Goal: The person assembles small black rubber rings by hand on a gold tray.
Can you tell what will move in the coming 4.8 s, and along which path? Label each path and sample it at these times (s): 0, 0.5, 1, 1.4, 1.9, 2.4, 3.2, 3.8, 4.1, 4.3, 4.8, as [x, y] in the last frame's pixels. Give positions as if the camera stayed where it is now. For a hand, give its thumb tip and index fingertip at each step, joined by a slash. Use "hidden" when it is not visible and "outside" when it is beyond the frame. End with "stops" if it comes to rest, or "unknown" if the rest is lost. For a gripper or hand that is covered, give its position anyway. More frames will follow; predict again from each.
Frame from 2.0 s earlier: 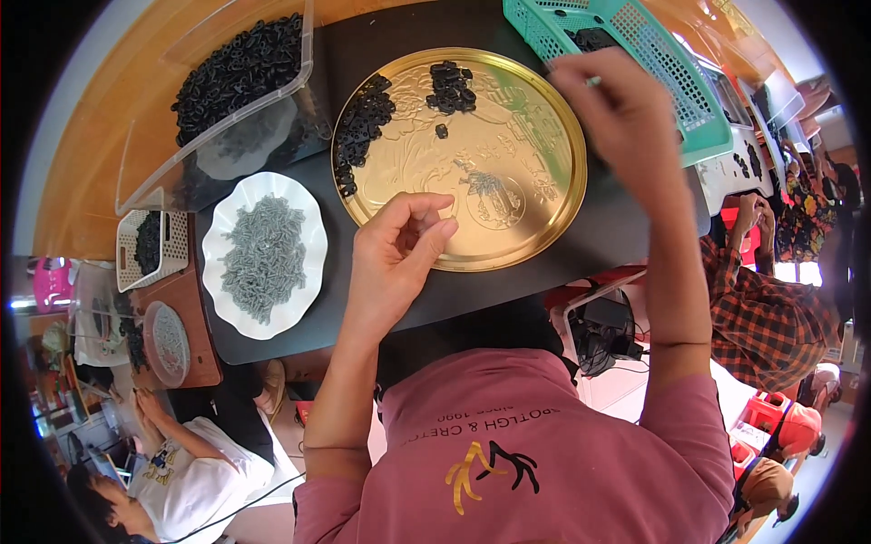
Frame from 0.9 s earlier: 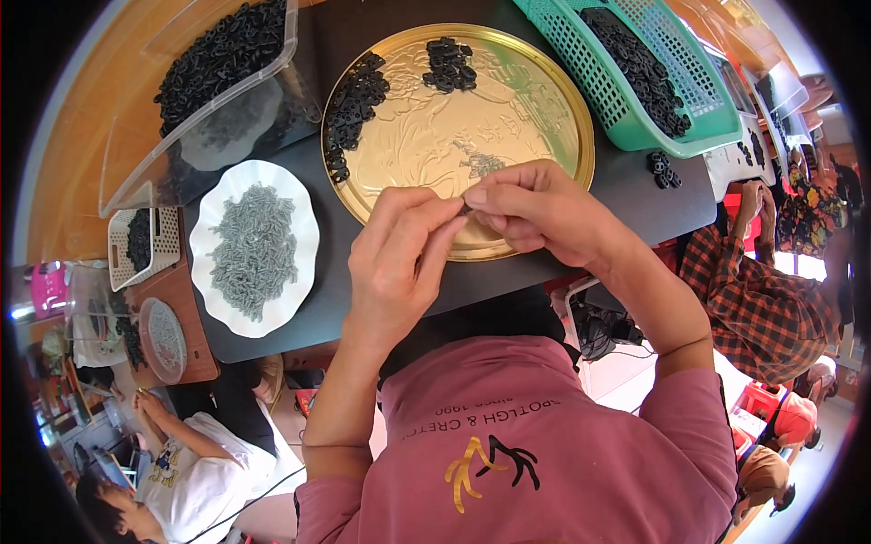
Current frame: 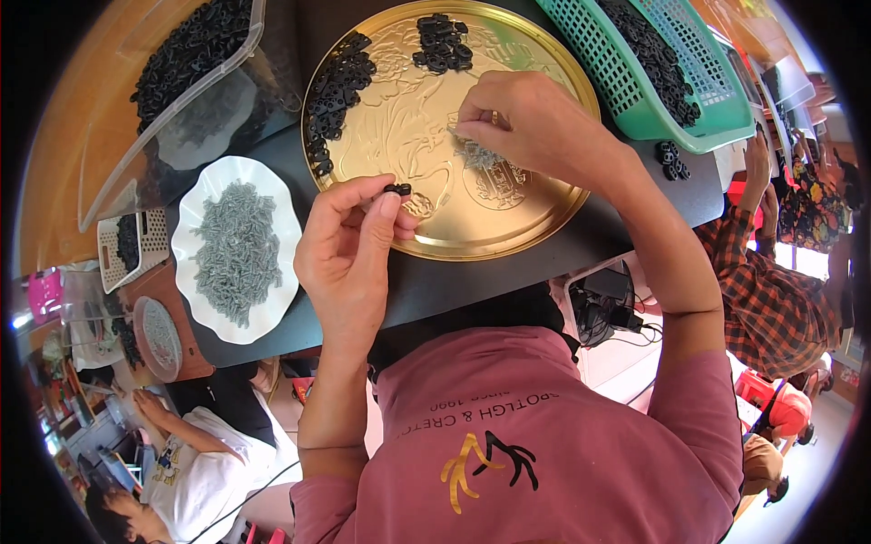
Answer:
small black ring insert: [397, 189] [404, 191] [402, 185] [399, 180] [451, 170] [450, 171] [440, 169] [441, 167] [440, 171] stops
tiny metal spring: hidden hidden [477, 96] [476, 75] [458, 159] [455, 159] [455, 159] [455, 159] [463, 155] [458, 162] [445, 164]
left hand: [389, 202]/[386, 180] [396, 200]/[394, 183] [391, 191]/[392, 172] [393, 186]/[394, 163] [445, 181]/[437, 159] [448, 181]/[440, 162] [442, 179]/[434, 162] [441, 178]/[437, 159] [438, 178]/[434, 157] [439, 182]/[439, 163] [439, 185]/[436, 167]
right hand: [473, 129]/[480, 123] [486, 108]/[497, 105] [491, 97]/[494, 89] [499, 83]/[482, 73] [468, 145]/[438, 120] [468, 148]/[442, 118] [469, 157]/[448, 127] [472, 161]/[452, 127] [479, 156]/[481, 146] [467, 169]/[476, 155] [454, 170]/[467, 162]

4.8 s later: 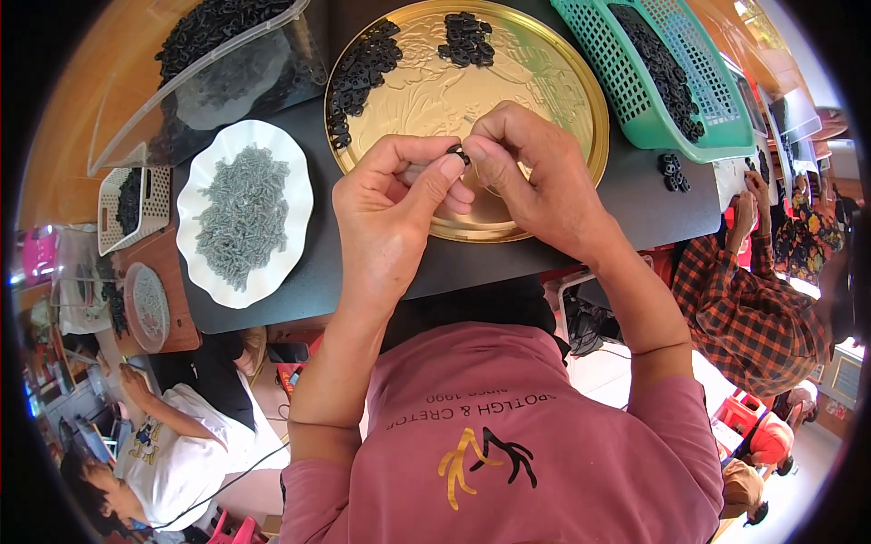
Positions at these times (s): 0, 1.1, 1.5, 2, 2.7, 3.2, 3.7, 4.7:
small black ring insert: [459, 154] [467, 159] [457, 156] [435, 141] [441, 142] [463, 151] [458, 152] [464, 149]
black oval ring housing: hidden hidden hidden hidden [490, 51] [488, 92] [485, 108] [500, 134]
left hand: [456, 164]/[454, 148] [464, 164]/[464, 152] [456, 164]/[457, 153] [431, 143]/[433, 134] [432, 147]/[436, 136] [459, 156]/[458, 136] [446, 156]/[451, 137] [457, 155]/[455, 141]
right hand: [471, 152]/[483, 147] [488, 166]/[498, 156] [473, 170]/[484, 162] [492, 73]/[487, 78] [494, 53]/[505, 51] [511, 94]/[496, 102] [511, 103]/[490, 116] [508, 137]/[496, 120]

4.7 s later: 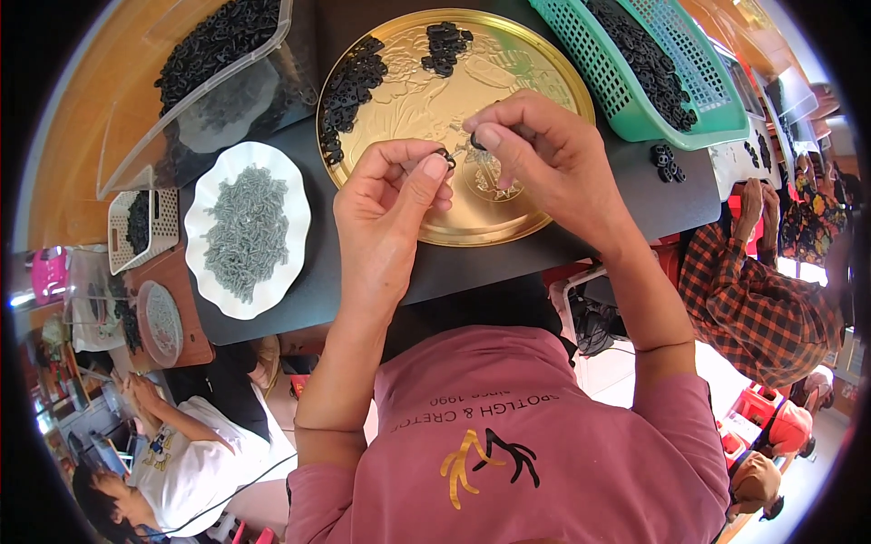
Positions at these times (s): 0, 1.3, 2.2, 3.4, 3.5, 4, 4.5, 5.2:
black oval ring housing: [478, 140] [487, 131] [465, 134] [473, 132] [466, 135] [462, 136] [457, 140] [454, 146]
right hand: [485, 142]/[473, 127] [497, 120]/[479, 116] [486, 131]/[477, 128] [490, 129]/[489, 131] [487, 131]/[486, 133] [479, 144]/[480, 139] [475, 149]/[471, 137] [475, 154]/[467, 146]

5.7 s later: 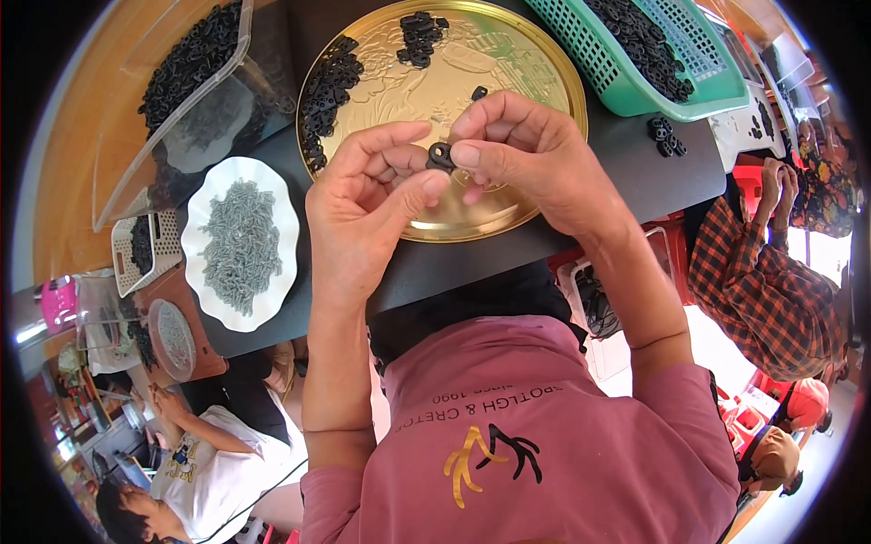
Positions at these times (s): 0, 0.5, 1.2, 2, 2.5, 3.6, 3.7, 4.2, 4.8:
small black ring insert: [435, 165] [436, 192] [435, 202] [425, 199] [433, 205] hidden hidden hidden hidden
black oval ring housing: [441, 155] [436, 182] [435, 193] [426, 192] [433, 198] hidden hidden hidden hidden
small black ring insert: [479, 94] [479, 94] [479, 94] [479, 94] [479, 94] [467, 86] [446, 78] [432, 70] [432, 70]
small black scrap piece: hidden hidden [484, 107] [484, 107] [484, 107] [484, 107] [484, 107] [484, 107] [412, 87]
left hand: [441, 178]/[425, 138] [458, 214]/[447, 164] [452, 218]/[447, 170] [449, 217]/[440, 168] [456, 233]/[450, 158] outside outside [388, 196]/[404, 167] [384, 175]/[399, 157]
right hand: [465, 155]/[456, 138] [464, 172]/[443, 137] [457, 180]/[449, 193] [451, 178]/[444, 199] [468, 188]/[451, 207] [480, 93]/[476, 83] [456, 84]/[454, 76] [452, 64]/[453, 55] [427, 83]/[433, 75]

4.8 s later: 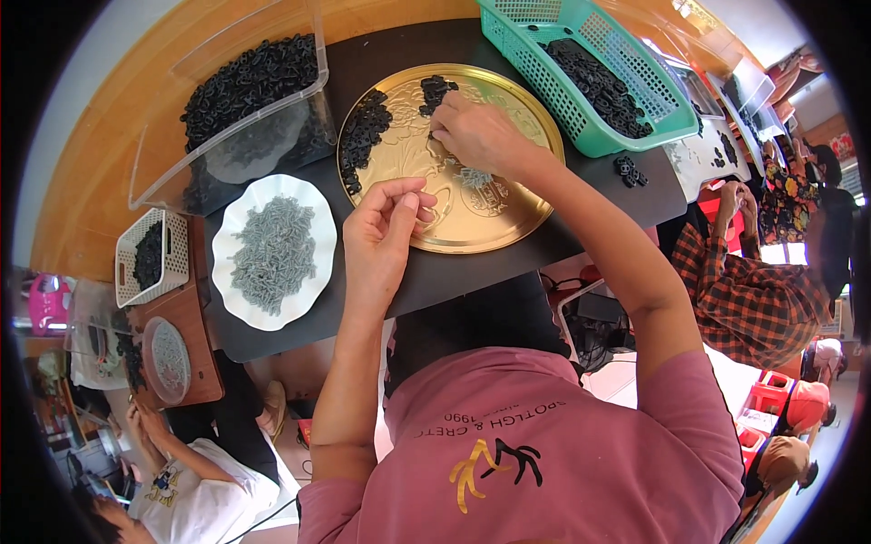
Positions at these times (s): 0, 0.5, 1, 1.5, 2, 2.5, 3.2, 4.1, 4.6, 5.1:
small black ring insert: [447, 122] [447, 122] [447, 122] [446, 125] [439, 126] [434, 157] [402, 186] [415, 210] hidden hidden
small black scrap piece: [434, 133] [562, 175] [602, 166] stops
left hand: [412, 198]/[423, 186] [404, 196]/[413, 183] [412, 207]/[420, 196] [420, 217]/[426, 205] [421, 208]/[429, 198] [426, 173]/[425, 153] [402, 193]/[398, 174] [415, 220]/[414, 202] unknown
right hand: [439, 135]/[443, 128] [566, 186]/[569, 178] [531, 185]/[530, 176] [457, 129]/[460, 125] [446, 129]/[456, 124] [440, 154]/[443, 165] [484, 142]/[486, 139] [470, 163]/[475, 159] stops

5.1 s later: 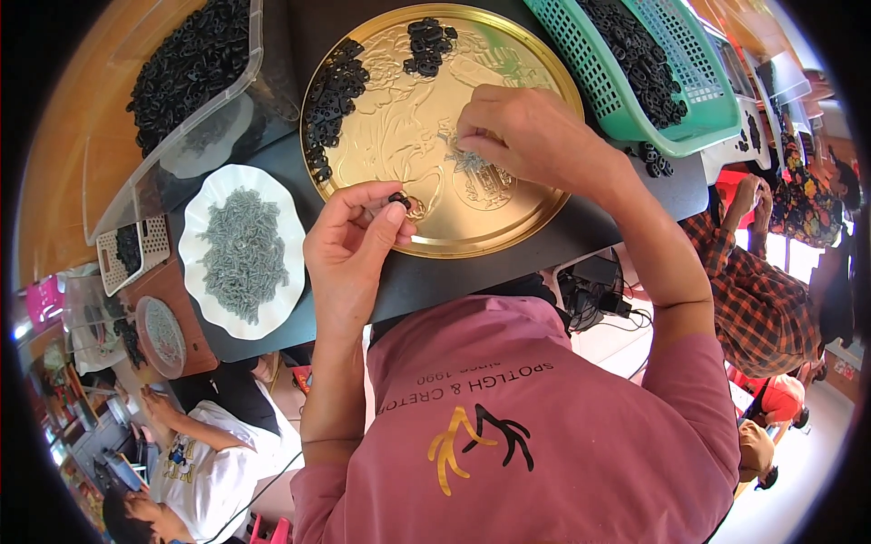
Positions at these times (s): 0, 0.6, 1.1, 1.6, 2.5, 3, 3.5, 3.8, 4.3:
small black ring insert: hidden [400, 201] [394, 191] [415, 172] [442, 169] [446, 168] [445, 171] [451, 181] [440, 176]
tiny metal spring: hidden hidden hidden [452, 135] [453, 151] [453, 158] [454, 162] [459, 172] [445, 172]
right hand: [474, 142]/[480, 134] [466, 146]/[477, 139] [464, 145]/[467, 131] [468, 143]/[455, 131] [461, 158]/[465, 154] [462, 161]/[467, 156] [462, 167]/[468, 158] [469, 184]/[477, 174] [458, 180]/[467, 174]

